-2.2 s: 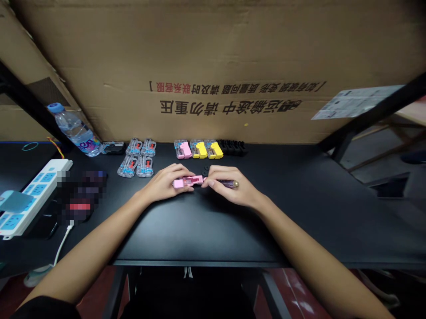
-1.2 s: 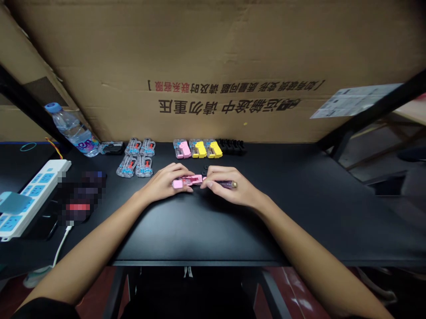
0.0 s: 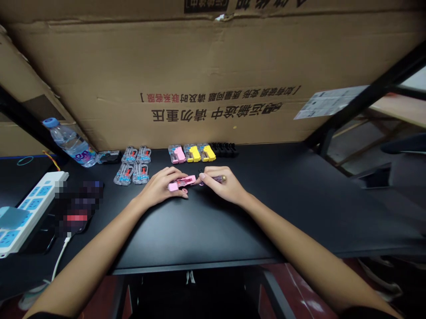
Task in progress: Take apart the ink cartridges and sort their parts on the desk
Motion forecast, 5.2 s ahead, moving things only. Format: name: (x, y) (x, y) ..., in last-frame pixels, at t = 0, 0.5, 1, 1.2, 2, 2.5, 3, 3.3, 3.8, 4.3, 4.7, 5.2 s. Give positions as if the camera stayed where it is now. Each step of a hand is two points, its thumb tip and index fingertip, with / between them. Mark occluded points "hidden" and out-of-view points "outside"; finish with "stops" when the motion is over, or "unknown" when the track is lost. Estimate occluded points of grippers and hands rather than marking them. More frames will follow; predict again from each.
small screwdriver: (211, 180) (205, 186) (214, 175) (213, 175) (206, 182) (211, 182) (211, 184) (212, 185) (213, 182) (255, 150) stops
clear ink cartridge with pink cap: (178, 184) (175, 173) (165, 163) (166, 165) (181, 174) (180, 172) (184, 177) (184, 177) (181, 174) (176, 172) (177, 174) (171, 169)
pink cartridge cover: (188, 181) (189, 178) (180, 161) (181, 161) (194, 178) (193, 175) (189, 179) (189, 180) (193, 177) (242, 149) (245, 160) (241, 161)
small pink ring: (184, 191) (187, 188) (196, 182) (199, 178) stops
left hand: (188, 197)/(189, 178) (182, 180)/(179, 172) (176, 169)/(169, 161) (177, 169)/(170, 161) (185, 182)/(186, 172) (179, 176)/(181, 171) (184, 181)/(186, 175) (184, 180)/(186, 174) (179, 177)/(181, 170) (180, 178)/(177, 172) (180, 180)/(177, 175) (173, 173)/(173, 156)
right hand: (199, 174)/(196, 185) (192, 184)/(188, 190) (202, 171)/(199, 182) (201, 171)/(198, 182) (195, 181)/(191, 179) (195, 177)/(190, 174) (197, 177)/(190, 176) (197, 176)/(190, 175) (198, 175)/(192, 172) (247, 145)/(247, 147) (244, 156)/(249, 158) (244, 151)/(244, 154)

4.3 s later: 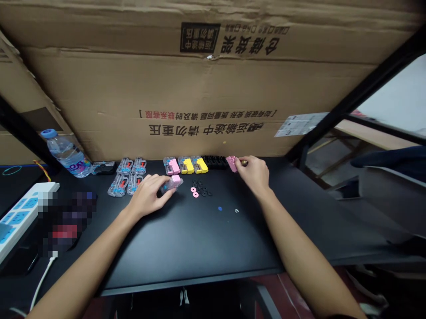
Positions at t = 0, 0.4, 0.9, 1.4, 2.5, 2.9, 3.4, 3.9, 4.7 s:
small screwdriver: (244, 163) (244, 166) (242, 165) (224, 171) (214, 179) (206, 188) (199, 195) (197, 200) (208, 190)
clear ink cartridge with pink cap: (171, 183) (172, 185) (166, 180) (156, 180) (153, 166) stops
pink cartridge cover: (232, 163) (235, 173) (231, 174) hidden (231, 175) stops
clear ink cartridge with pink cap: (169, 165) (169, 165) (169, 165) (169, 165) (169, 172) (170, 186) (171, 194) (171, 200) (178, 197)
pink cartridge cover: (174, 166) (174, 166) (174, 166) (174, 166) (176, 173) (179, 186) (186, 193) (187, 203) (189, 207)
left hand: (174, 189)/(172, 183) (175, 192)/(172, 186) (168, 185)/(168, 167) (159, 177)/(156, 169) (173, 189)/(176, 181) (176, 196)/(175, 179) (171, 191)/(172, 193) (183, 212)/(175, 201) (185, 214)/(185, 197)
right hand: (237, 159)/(237, 161) (234, 169)/(239, 170) (234, 164)/(235, 167) (218, 169)/(215, 171) (208, 175)/(206, 180) (195, 186)/(190, 183) (188, 198)/(186, 193) (186, 207)/(183, 197) (200, 176)/(197, 193)

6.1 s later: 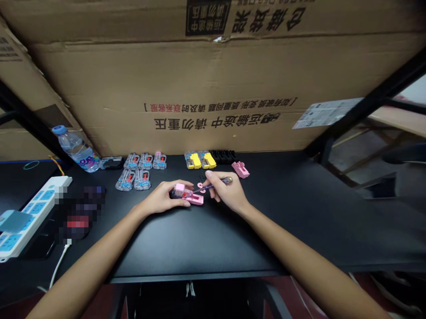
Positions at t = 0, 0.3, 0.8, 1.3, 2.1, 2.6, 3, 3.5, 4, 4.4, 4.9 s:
small screwdriver: (216, 184) (213, 181) (210, 179) (215, 176) (212, 175) (205, 185) (204, 184) (205, 181) (200, 185) (216, 174) (207, 181)
clear ink cartridge with pink cap: (182, 192) (181, 189) (180, 187) (185, 187) (171, 182) (176, 186) (177, 185) (182, 187) (167, 174) (164, 169) (182, 174)
pink cartridge cover: (196, 199) (195, 197) (193, 198) (198, 199) (181, 177) (185, 179) (185, 178) (187, 179) (178, 173) (181, 172) (192, 187)
small pink ring: hidden hidden hidden hidden hidden hidden hidden hidden (183, 187) (194, 185) (194, 185)
left hand: (191, 206)/(193, 186) (190, 202)/(192, 183) (188, 201)/(190, 182) (194, 201)/(196, 179) (181, 184)/(177, 182) (185, 189)/(181, 185) (185, 190)/(181, 185) (185, 190)/(184, 185) (176, 180)/(171, 171) (180, 178)/(170, 164) (186, 185)/(186, 174)
right hand: (205, 170)/(203, 187) (197, 180)/(199, 185) (199, 175)/(198, 183) (203, 169)/(204, 180) (200, 172)/(201, 177) (197, 187)/(190, 185) (195, 184)/(190, 187) (195, 178)/(194, 184) (191, 186)/(188, 187) (207, 168)/(205, 177) (194, 188)/(192, 185)

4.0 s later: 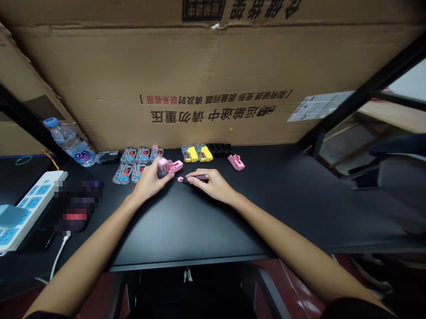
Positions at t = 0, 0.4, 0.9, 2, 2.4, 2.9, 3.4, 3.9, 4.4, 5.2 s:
small screwdriver: (197, 177) (213, 166) (204, 174) (206, 179) (207, 179) (213, 171) (233, 161) (213, 171) (209, 178) (199, 186)
clear ink cartridge with pink cap: (164, 167) (162, 163) (179, 167) (187, 173) (186, 172) (171, 159) (174, 167) (177, 168) (170, 156) (170, 155)
pink cartridge cover: (176, 167) (178, 165) (189, 179) (192, 185) (192, 184) (199, 173) (226, 168) (225, 166) stops
clear ink cartridge with yellow cap: (187, 153) (187, 153) (187, 153) (187, 153) (187, 153) (187, 153) (187, 153) (187, 153) (187, 153) (179, 167)
yellow cartridge cover: (193, 154) (193, 154) (193, 154) (193, 154) (193, 154) (193, 154) (193, 154) (193, 154) (193, 154) (186, 168)
small pink ring: (180, 179) (192, 176) stops
left hand: (174, 174)/(168, 165) (177, 171)/(168, 157) (184, 177)/(183, 167) (184, 179)/(187, 172) (182, 178)/(185, 170) (174, 169)/(170, 162) (176, 172)/(177, 165) (178, 183)/(181, 181) (177, 180)/(178, 168) (169, 173)/(171, 160)
right hand: (189, 178)/(185, 180) (204, 161)/(202, 170) (191, 180)/(189, 178) (194, 178)/(194, 186) (195, 176)/(193, 182) (203, 168)/(200, 172) (228, 164)/(230, 164) (206, 171)/(199, 171) (203, 178)/(196, 179) (193, 181)/(188, 176)

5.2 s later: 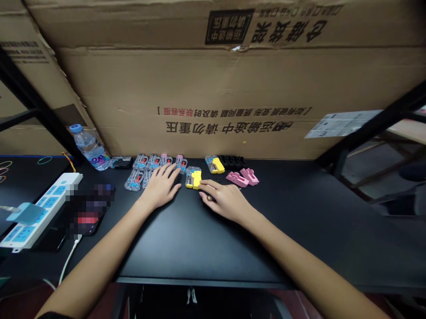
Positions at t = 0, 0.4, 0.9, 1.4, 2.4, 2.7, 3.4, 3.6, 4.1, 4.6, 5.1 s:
small screwdriver: (209, 198) (211, 202) (210, 205) (217, 200) (226, 188) (222, 188) (220, 189) (220, 189) (231, 182) (219, 186) (219, 189)
clear ink cartridge with yellow cap: (190, 177) (190, 183) (190, 193) (183, 192) (186, 196) (186, 196) (185, 195) (186, 196) (186, 193) (173, 180) (182, 190)
yellow cartridge cover: (197, 179) (196, 186) (197, 195) (197, 195) (201, 205) (202, 206) (201, 206) (201, 206) (201, 202) (189, 180) (193, 185)
left hand: (178, 182)/(181, 169) (177, 187)/(183, 169) (194, 205)/(193, 178) (185, 194)/(190, 188) (197, 215)/(196, 194) (198, 215)/(196, 201) (196, 212)/(196, 197) (197, 213)/(196, 198) (198, 211)/(198, 194) (188, 186)/(187, 177) (191, 195)/(192, 187)
right hand: (203, 192)/(197, 187) (202, 199)/(193, 197) (199, 204)/(190, 196) (206, 200)/(204, 199) (212, 182)/(209, 192) (209, 181)/(208, 194) (203, 185)/(206, 192) (203, 183)/(208, 193) (216, 172)/(219, 185) (205, 182)/(210, 194) (204, 187)/(202, 189)

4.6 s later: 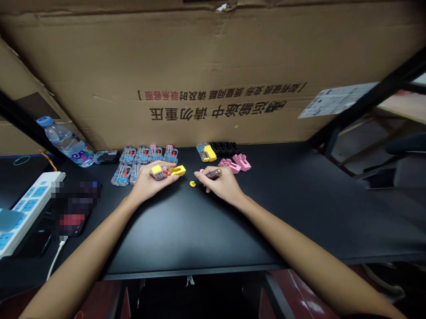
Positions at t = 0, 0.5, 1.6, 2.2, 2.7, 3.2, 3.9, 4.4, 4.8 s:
small screwdriver: (210, 175) (210, 178) (206, 180) (216, 170) (228, 162) (206, 182) (206, 183) (208, 185) (210, 184)
clear ink cartridge with yellow cap: (161, 172) (172, 182) (169, 178) (164, 172) (164, 170) (179, 171) (180, 174) stops
yellow cartridge cover: (178, 171) (183, 176) (179, 171) (177, 169) (181, 170) (193, 181) (192, 188) (191, 186) (195, 184)
small yellow ring: (192, 183) hidden (194, 176) (192, 172) stops
small yellow ring: hidden hidden (182, 186) (195, 178) stops
left hand: (179, 177)/(177, 168) (183, 186)/(183, 178) (178, 185)/(179, 173) (175, 176)/(172, 162) (178, 178)/(171, 168) (184, 182)/(183, 169) (183, 181)/(185, 174) (183, 181)/(185, 174) (179, 176)/(181, 171)
right hand: (195, 172)/(202, 183) (194, 177)/(193, 179) (190, 178)/(191, 187) (202, 169)/(202, 176) (219, 154)/(209, 162) (192, 184)/(190, 181) (192, 182)/(192, 188) (194, 181)/(194, 185) (196, 179)/(197, 186)

